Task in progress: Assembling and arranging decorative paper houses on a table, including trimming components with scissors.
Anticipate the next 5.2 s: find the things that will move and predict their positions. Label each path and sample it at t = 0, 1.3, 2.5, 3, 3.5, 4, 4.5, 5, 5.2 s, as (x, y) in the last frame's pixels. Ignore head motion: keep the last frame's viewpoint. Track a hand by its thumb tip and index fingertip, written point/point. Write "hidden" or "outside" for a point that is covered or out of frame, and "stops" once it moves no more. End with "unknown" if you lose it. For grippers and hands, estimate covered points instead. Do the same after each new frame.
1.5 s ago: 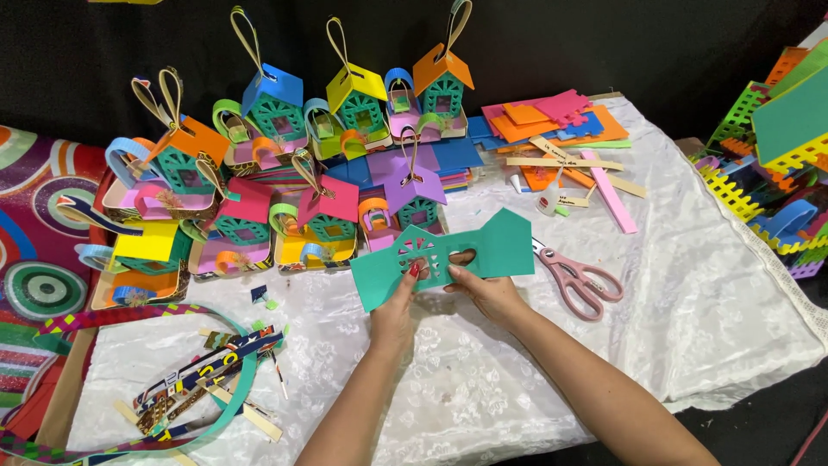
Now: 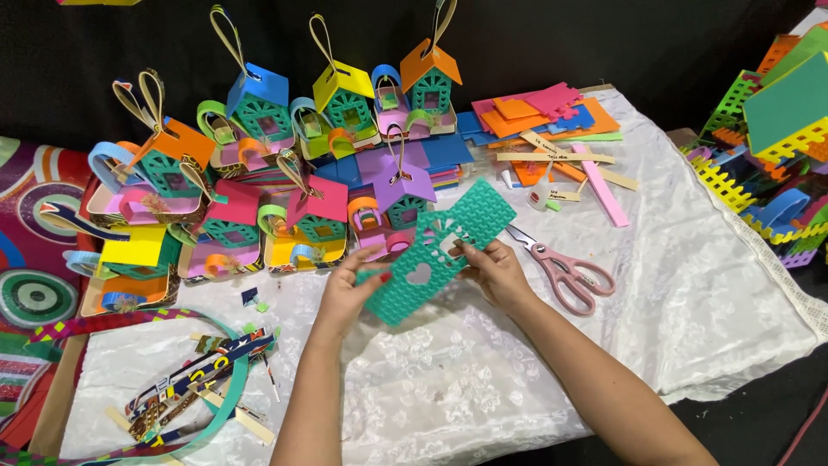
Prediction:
teal foam house wall cutout: (440, 252) (388, 267) (437, 294) (432, 307) (416, 327) (418, 300) (433, 261) (436, 275) (435, 263)
left hand: (386, 278)/(378, 244) (364, 261)/(356, 241) (424, 301)/(421, 270) (423, 296)/(429, 273) (397, 285)/(407, 283) (408, 293)/(404, 257) (380, 268)/(398, 253) (423, 285)/(411, 270) (418, 283)/(406, 258)
right hand: (467, 248)/(461, 242) (445, 304)/(443, 281) (449, 255)/(464, 263) (451, 267)/(442, 253) (454, 290)/(427, 280) (453, 249)/(442, 239) (442, 264)/(447, 250) (415, 312)/(413, 299) (425, 303)/(417, 283)

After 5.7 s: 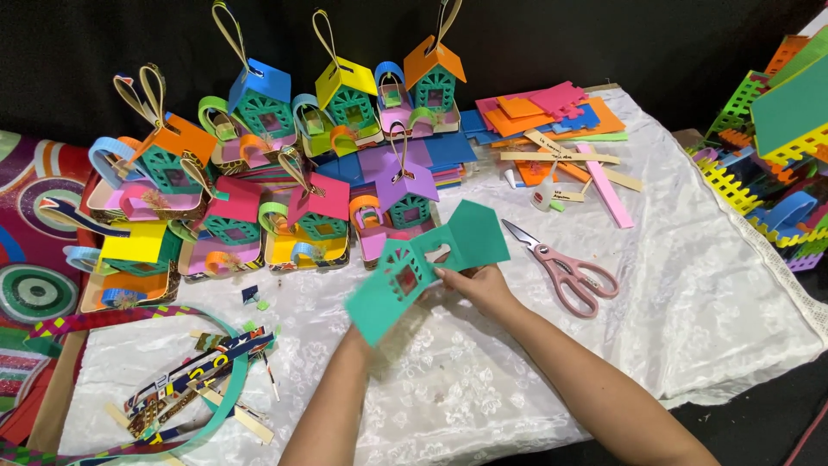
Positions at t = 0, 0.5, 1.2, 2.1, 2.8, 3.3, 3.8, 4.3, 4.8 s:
teal foam house wall cutout: (427, 263) (444, 248) (421, 274) (420, 276) (418, 277) (418, 278) (415, 279) (438, 269) (442, 257)
left hand: (420, 282)/(418, 269) (410, 270)/(408, 253) (415, 275)/(407, 281) (413, 273)/(411, 268) (411, 270)/(412, 267) (410, 269)/(411, 267) (408, 268)/(410, 268) (425, 303)/(421, 294) (417, 296)/(420, 286)
right hand: (438, 274)/(443, 279) (448, 269)/(445, 249) (447, 274)/(420, 250) (450, 270)/(423, 258) (443, 270)/(421, 262) (442, 270)/(421, 261) (439, 275)/(419, 265) (532, 200)/(577, 174) (513, 201)/(525, 190)

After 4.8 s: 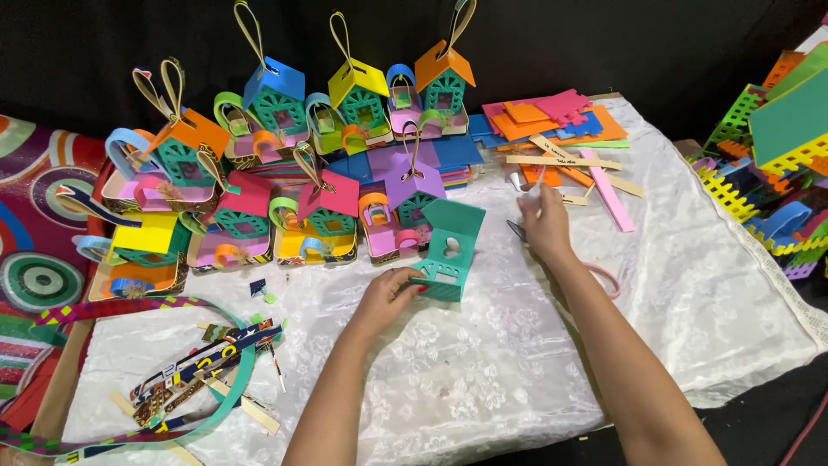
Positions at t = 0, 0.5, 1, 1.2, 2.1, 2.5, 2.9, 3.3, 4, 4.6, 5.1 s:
teal foam house wall cutout: (446, 252) (444, 254) (439, 252) (437, 251) (463, 282) (485, 312) (477, 296) (454, 296) (445, 288) stops
small glue bottle: (533, 193) (464, 246) (464, 237) (463, 231) (505, 206) (526, 201) (529, 202) (522, 206) stops
purple-roofed house on pink base: (406, 201) (406, 201) (406, 201) (406, 201) (406, 201) (406, 201) (406, 201) (406, 198) (432, 184) (425, 164) (360, 175)
left hand: (420, 290)/(424, 280) (415, 287)/(420, 277) (409, 283)/(420, 272) (406, 276)/(416, 266) (418, 302)/(427, 289) (420, 308)/(434, 295) (416, 299)/(428, 282) (412, 295)/(423, 277) (327, 263)/(301, 244) (354, 258)/(333, 234) (362, 273)/(322, 247)
right hand: (516, 201)/(528, 191) (474, 243)/(465, 234) (483, 230)/(470, 228) (480, 221)/(468, 219) (496, 222)/(503, 204) (517, 216)/(529, 201) (517, 218)/(538, 193) (450, 249)/(446, 228) (467, 228)/(464, 226) (461, 213)/(461, 211) (407, 225)/(406, 224)

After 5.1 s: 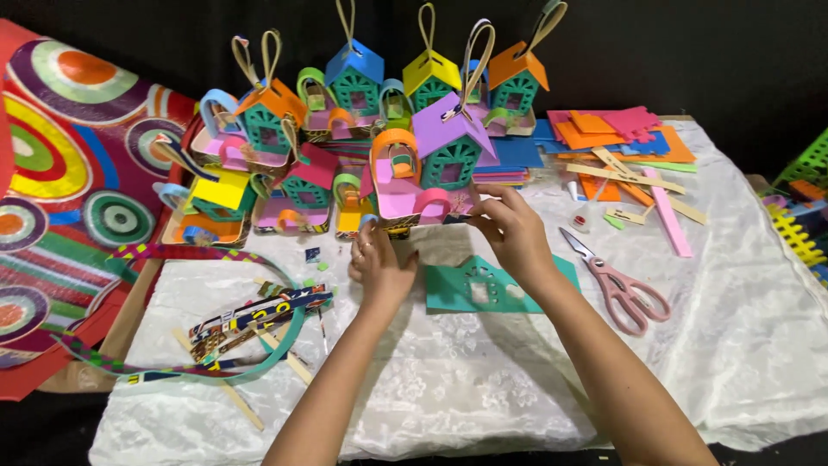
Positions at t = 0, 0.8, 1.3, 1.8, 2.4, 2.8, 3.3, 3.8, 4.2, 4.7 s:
purple-roofed house on pink base: (437, 162) (321, 180) (322, 200) (311, 151) (212, 55) (177, 26) (328, 100) (352, 68) (332, 79) (359, 63)
left hand: (414, 258)/(380, 227) (308, 267)/(284, 257) (269, 247)/(264, 230) (256, 195)/(263, 196) (161, 108)/(177, 107) (157, 101)/(164, 98) (269, 136)/(283, 141) (295, 97)/(293, 91) (274, 104)/(277, 106) (305, 98)/(308, 98)
right hand: (472, 218)/(472, 215) (356, 223)/(355, 224) (353, 245)/(353, 244) (369, 227)/(360, 209) (407, 278)/(399, 263) (411, 274)/(400, 260) (418, 269)/(406, 260) (416, 270)/(408, 264) stops

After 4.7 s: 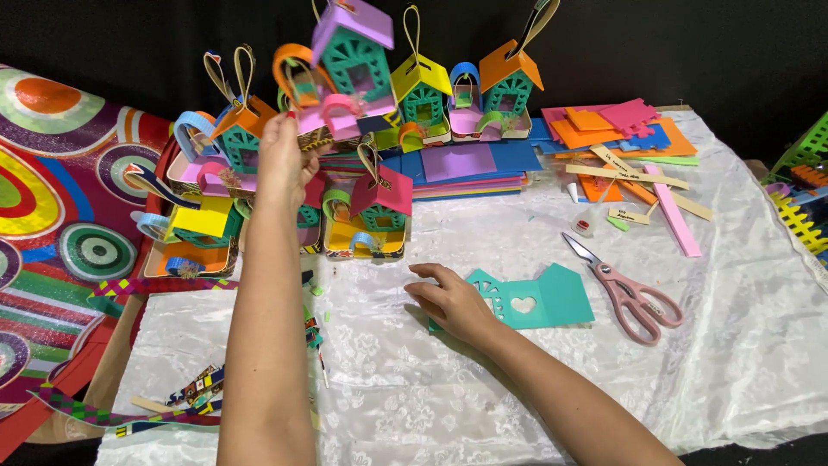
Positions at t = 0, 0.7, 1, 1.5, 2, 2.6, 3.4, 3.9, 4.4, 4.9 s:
purple-roofed house on pink base: (343, 75) (317, 85) (320, 101) (326, 115) (355, 131) (348, 131) (344, 136) (354, 133) (352, 140) (342, 135)
pink-roofed house on yellow base: (371, 211) (364, 210) (363, 212) (363, 213) (366, 216) (371, 216) (378, 215) (376, 214) (390, 219) (373, 212)
left hand: (287, 117)/(291, 116) (260, 126)/(266, 121) (259, 137)/(259, 133) (284, 166)/(271, 155) (296, 159)/(297, 163) (298, 158)/(309, 164) (308, 177)/(316, 182) (304, 158)/(293, 165) (312, 183)/(295, 173) (304, 174)/(295, 169)
right hand: (417, 295)/(409, 292) (359, 201)/(354, 172) (376, 193)/(371, 171) (379, 199)/(368, 183) (395, 212)/(382, 196) (405, 205)/(397, 193) (412, 207)/(403, 175) (410, 205)/(403, 180) (425, 203)/(419, 185) (406, 217)/(410, 198)

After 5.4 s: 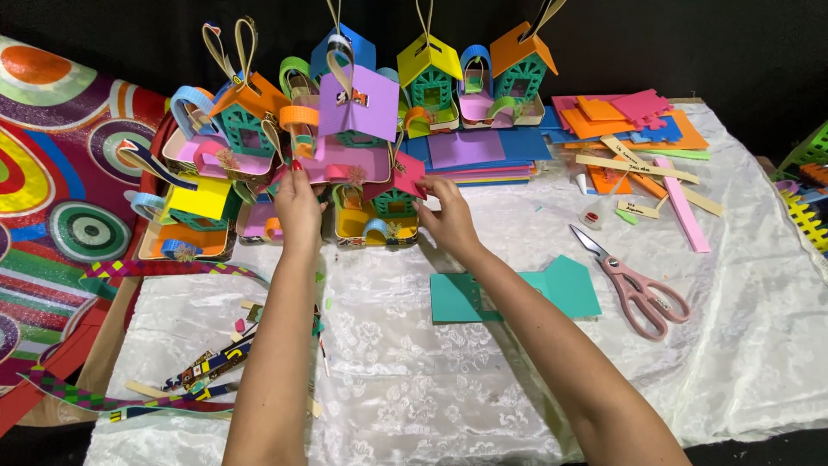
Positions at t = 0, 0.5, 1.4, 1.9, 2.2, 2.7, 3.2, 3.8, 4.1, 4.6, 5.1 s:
teal foam house wall cutout: (516, 293) (516, 293) (516, 293) (516, 293) (516, 293) (516, 293) (516, 293) (516, 293) (516, 293) (517, 291) (487, 267)
purple-roofed house on pink base: (347, 127) (342, 136) (338, 101) (354, 182) (312, 193) (309, 246) (292, 261) (287, 257) (281, 253) stops
curved teal and patterned strip: (235, 269) (235, 269) (235, 269) (235, 269) (235, 269) (203, 277) (196, 296) (206, 298) stops
left hand: (295, 167)/(300, 168) (299, 178)/(285, 166) (309, 162)/(301, 160) (316, 241)/(310, 244) (294, 261)/(282, 251) (256, 319)/(234, 300) (262, 310)/(242, 292) (308, 313)/(303, 294) (343, 306)/(337, 297) (464, 318)/(447, 268) (428, 274)/(430, 237)
right hand: (414, 205)/(416, 184) (414, 210)/(415, 188) (433, 219)/(429, 206) (406, 212)/(398, 192) (354, 232)/(363, 200) (345, 272)/(354, 242) (326, 287)/(338, 267) (408, 244)/(406, 224) (399, 248)/(393, 233) (498, 289)/(494, 259) (533, 270)/(539, 243)

